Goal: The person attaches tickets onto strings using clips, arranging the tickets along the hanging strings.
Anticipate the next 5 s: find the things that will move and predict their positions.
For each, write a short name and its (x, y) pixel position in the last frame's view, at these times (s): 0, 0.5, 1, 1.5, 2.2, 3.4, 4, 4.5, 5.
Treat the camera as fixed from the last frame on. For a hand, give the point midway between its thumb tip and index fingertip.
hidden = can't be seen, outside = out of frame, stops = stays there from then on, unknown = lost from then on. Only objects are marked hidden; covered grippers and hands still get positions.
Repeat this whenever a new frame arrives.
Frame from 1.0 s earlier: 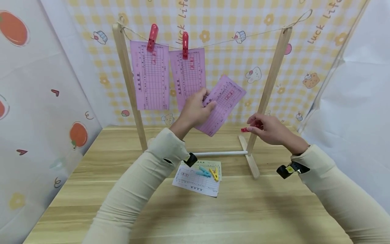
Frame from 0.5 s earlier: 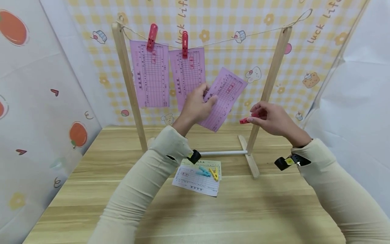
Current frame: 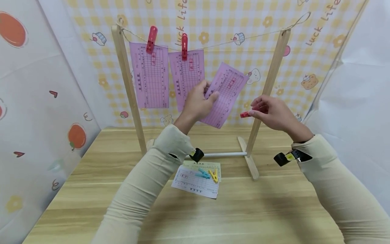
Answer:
pink paper ticket: (224, 95) (226, 88) (226, 84) (223, 79) (221, 78) (223, 76) (221, 76) (221, 77) (221, 80)
red plastic clip: (247, 114) (250, 106) (248, 100) (245, 95) (242, 79) (231, 35) (225, 37) (225, 45) (225, 48)
left hand: (215, 91) (215, 86) (215, 82) (213, 77) stops
right hand: (250, 110) (251, 100) (250, 91) (248, 84) (243, 67) (234, 17) (227, 22) (226, 30) (221, 33)

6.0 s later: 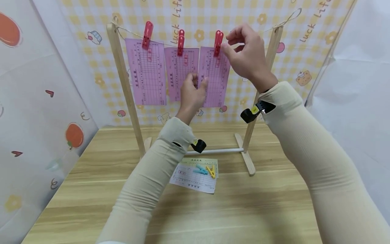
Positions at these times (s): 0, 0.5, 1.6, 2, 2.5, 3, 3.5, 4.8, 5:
left hand: (203, 77) (200, 80) (190, 93) (185, 101) (181, 113) (179, 127) (176, 138) (183, 159) (184, 164)
right hand: (223, 39) (233, 39) (242, 66) (240, 78) (234, 93) (227, 111) (222, 127) (213, 159) (212, 164)

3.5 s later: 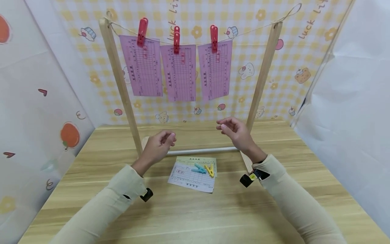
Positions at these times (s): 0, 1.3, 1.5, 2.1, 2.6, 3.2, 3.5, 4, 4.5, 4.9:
white paper ticket: (191, 178) (191, 178) (191, 178) (191, 178) (192, 177) (192, 176) (193, 176) (191, 173) (190, 169) (187, 165)
yellow plastic clip: (210, 170) (210, 170) (210, 170) (209, 170) (210, 167) (211, 165) (213, 165) (220, 162) (223, 161) (225, 160)
left hand: (173, 136) (181, 157) (181, 162) (184, 169) (183, 170) (182, 172) (180, 171) (184, 161) (184, 159) (182, 155)
right hand: (219, 125) (210, 157) (209, 162) (206, 167) (206, 170) (209, 168) (211, 166) (216, 162) (219, 160) (221, 158)

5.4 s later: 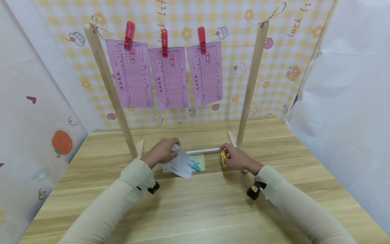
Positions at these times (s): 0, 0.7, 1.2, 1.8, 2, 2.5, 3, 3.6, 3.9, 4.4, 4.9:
white paper ticket: (180, 163) (184, 149) (192, 145) (200, 138) (202, 136) (207, 131) (212, 127) (218, 121) (220, 115) (224, 106) (226, 95)
yellow plastic clip: (224, 159) (227, 153) (229, 148) (234, 143) (236, 140) (239, 135) (243, 125) (245, 115) (248, 111) (251, 102) (250, 95)
left hand: (176, 152) (178, 141) (179, 136) (185, 132) (187, 131) (192, 129) (197, 127) (203, 123) (204, 119) (209, 114) (212, 108)
right hand: (221, 156) (223, 152) (225, 147) (231, 140) (232, 138) (236, 132) (241, 121) (243, 111) (246, 106) (248, 97) (247, 88)

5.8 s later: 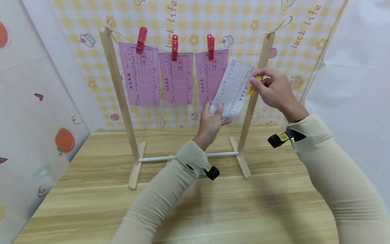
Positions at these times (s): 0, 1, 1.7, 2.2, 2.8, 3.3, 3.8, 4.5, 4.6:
white paper ticket: (233, 90) (237, 81) (238, 82) (237, 89) (241, 106) (245, 79) (238, 77) stops
yellow plastic clip: (254, 85) (255, 56) (249, 43) (248, 44) (254, 35) (259, 31) (251, 35) (245, 36) (245, 37)
left hand: (220, 104) (229, 96) (228, 96) (225, 101) (227, 102) (230, 96) (226, 95) (229, 92) (230, 92)
right hand: (250, 78) (256, 48) (254, 37) (255, 37) (261, 28) (267, 23) (257, 25) (249, 25) (249, 27)

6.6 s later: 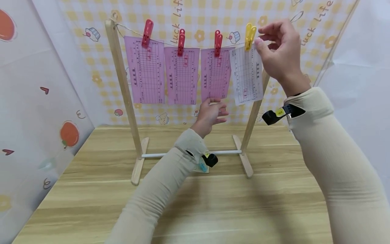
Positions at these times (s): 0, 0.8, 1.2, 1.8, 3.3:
left hand: (221, 101) (201, 110) (194, 118) (185, 128) (179, 167)
right hand: (258, 32) (254, 68) (246, 85) (239, 105) (217, 159)

